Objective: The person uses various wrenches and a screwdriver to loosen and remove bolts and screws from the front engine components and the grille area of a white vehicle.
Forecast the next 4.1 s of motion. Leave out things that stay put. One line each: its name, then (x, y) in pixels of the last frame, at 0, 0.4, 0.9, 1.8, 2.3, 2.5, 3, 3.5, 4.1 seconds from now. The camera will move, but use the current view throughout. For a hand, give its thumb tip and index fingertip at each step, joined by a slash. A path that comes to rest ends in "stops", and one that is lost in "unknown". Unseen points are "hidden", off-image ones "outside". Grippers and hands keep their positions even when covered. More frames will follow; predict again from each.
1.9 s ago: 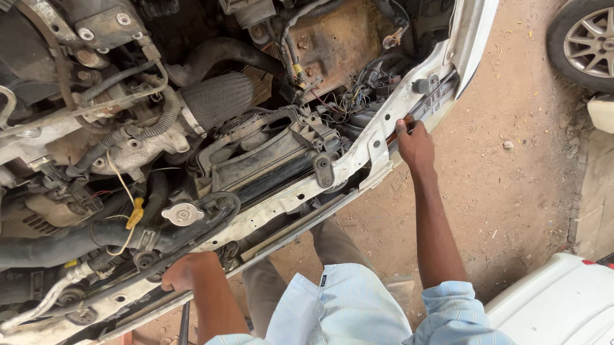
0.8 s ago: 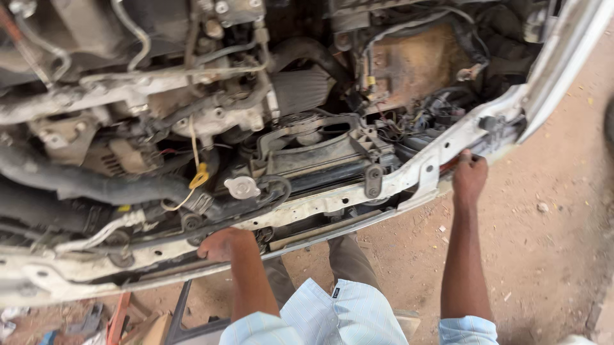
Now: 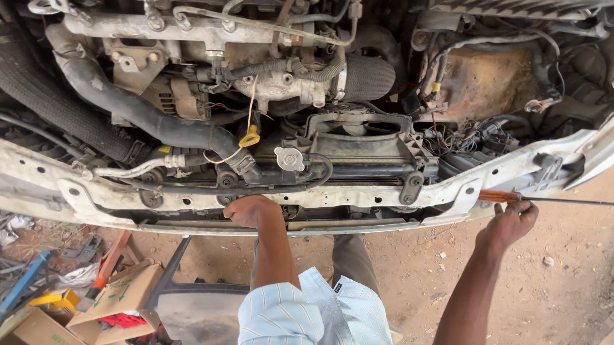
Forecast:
orange-handled screwdriver: (535, 199) (555, 191) (459, 124) (460, 106) (484, 115) (459, 120) (457, 118) (420, 122) (364, 133)
left hand: (240, 206)/(240, 209) (261, 215)/(237, 214) (242, 205)/(233, 213) (255, 216)/(249, 224) (254, 218)/(248, 228) (256, 218)/(249, 227) (257, 217)/(246, 224) (254, 206)/(239, 218) (242, 219)/(257, 215)
right hand: (526, 202)/(519, 196) (556, 192)/(540, 190) (470, 133)/(458, 127) (461, 118)/(467, 106) (475, 116)/(481, 102) (462, 126)/(471, 110) (464, 128)/(467, 115) (414, 153)/(429, 139) (356, 158)/(376, 144)

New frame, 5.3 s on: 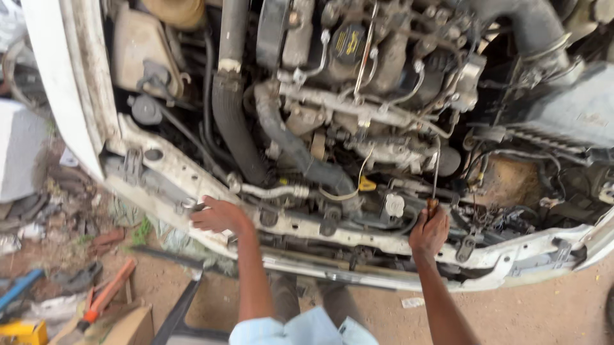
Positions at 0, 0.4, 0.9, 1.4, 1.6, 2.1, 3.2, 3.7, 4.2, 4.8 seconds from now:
left hand: (201, 198)/(200, 208) (198, 170)/(192, 182) (198, 172)/(194, 182) (197, 171)/(191, 182) (197, 171)/(190, 181) (202, 176)/(195, 185) (209, 179)/(204, 187) (214, 183)/(206, 191) stops

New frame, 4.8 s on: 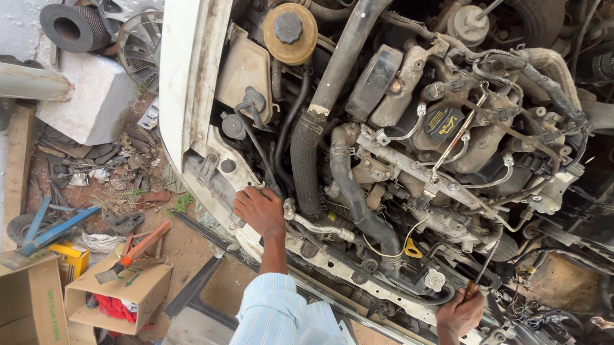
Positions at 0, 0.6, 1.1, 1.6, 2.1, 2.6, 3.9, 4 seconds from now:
orange-handled screwdriver: (479, 277) (482, 279) (481, 277) (480, 275) (481, 278) (478, 279) (474, 265) (472, 268)
silver combination wrench: (236, 217) (236, 217) (236, 217) (236, 217) (236, 217) (236, 217) (248, 199) (249, 199)

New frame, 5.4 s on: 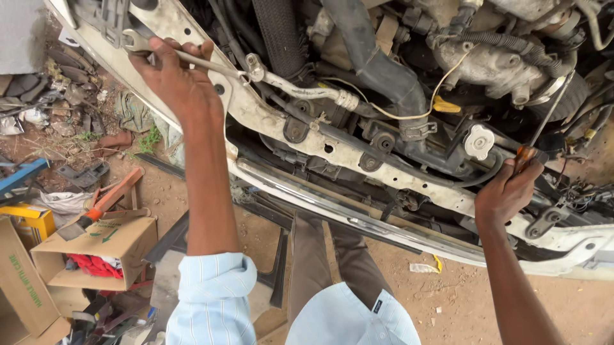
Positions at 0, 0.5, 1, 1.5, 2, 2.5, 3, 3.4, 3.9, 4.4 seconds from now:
orange-handled screwdriver: (533, 140) (535, 142) (537, 146) (535, 145) (457, 325) (467, 311) (521, 309) (597, 256) outside outside
silver combination wrench: (185, 57) (198, 41) (285, 128) (376, 219) (461, 274) (469, 286) (520, 271) outside outside outside
left hand: (157, 46)/(145, 40) (170, 27)/(137, 15) (163, 92)/(151, 97) (390, 195)/(384, 198) (488, 279)/(478, 284) (496, 280)/(495, 281) (557, 269)/(541, 268) outside outside outside
right hand: (512, 162)/(523, 161) (514, 161)/(526, 160) (517, 156)/(528, 146) (529, 171)/(532, 159) (451, 338)/(477, 318) (582, 298)/(576, 278) outside outside outside (585, 315)/(575, 315)

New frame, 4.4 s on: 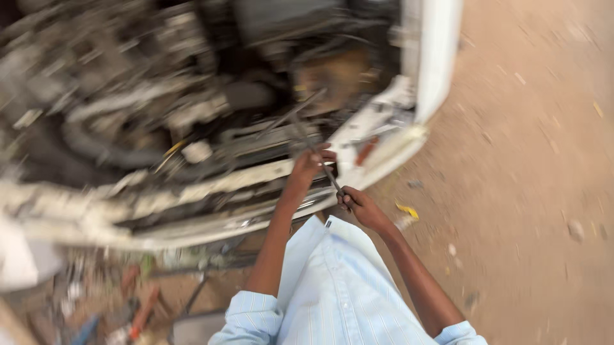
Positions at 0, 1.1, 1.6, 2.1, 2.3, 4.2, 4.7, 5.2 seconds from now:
dark T-handle socket wrench: (313, 149) (76, 314) outside (6, 221) outside hidden hidden (26, 203)
left hand: (315, 154)/(324, 150) (153, 274)/(160, 266) (80, 200)/(70, 184) (64, 185)/(63, 181) (58, 191)/(58, 187) unknown
right hand: (345, 198)/(343, 201) (136, 295)/(151, 285) (6, 224)/(17, 216) (26, 194)/(37, 192) (20, 194)/(32, 195) unknown

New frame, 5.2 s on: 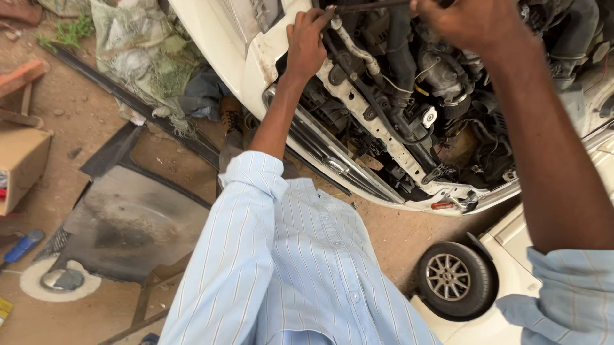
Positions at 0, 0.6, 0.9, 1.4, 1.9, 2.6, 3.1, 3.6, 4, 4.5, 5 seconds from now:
dark T-handle socket wrench: (384, 5) outside (373, 3) (407, 28) (442, 68) (417, 101) (415, 97) (418, 85) (384, 78) (389, 67) (410, 197)
left hand: (317, 31)/(332, 10) (308, 37)/(326, 5) (308, 34)/(316, 0) (235, 105)/(231, 88) (341, 101)/(335, 99) (392, 80)/(400, 84) (388, 77)/(397, 89) (355, 89)/(364, 89) (330, 85)/(339, 66) (332, 82)/(347, 57) (366, 137)/(365, 136)

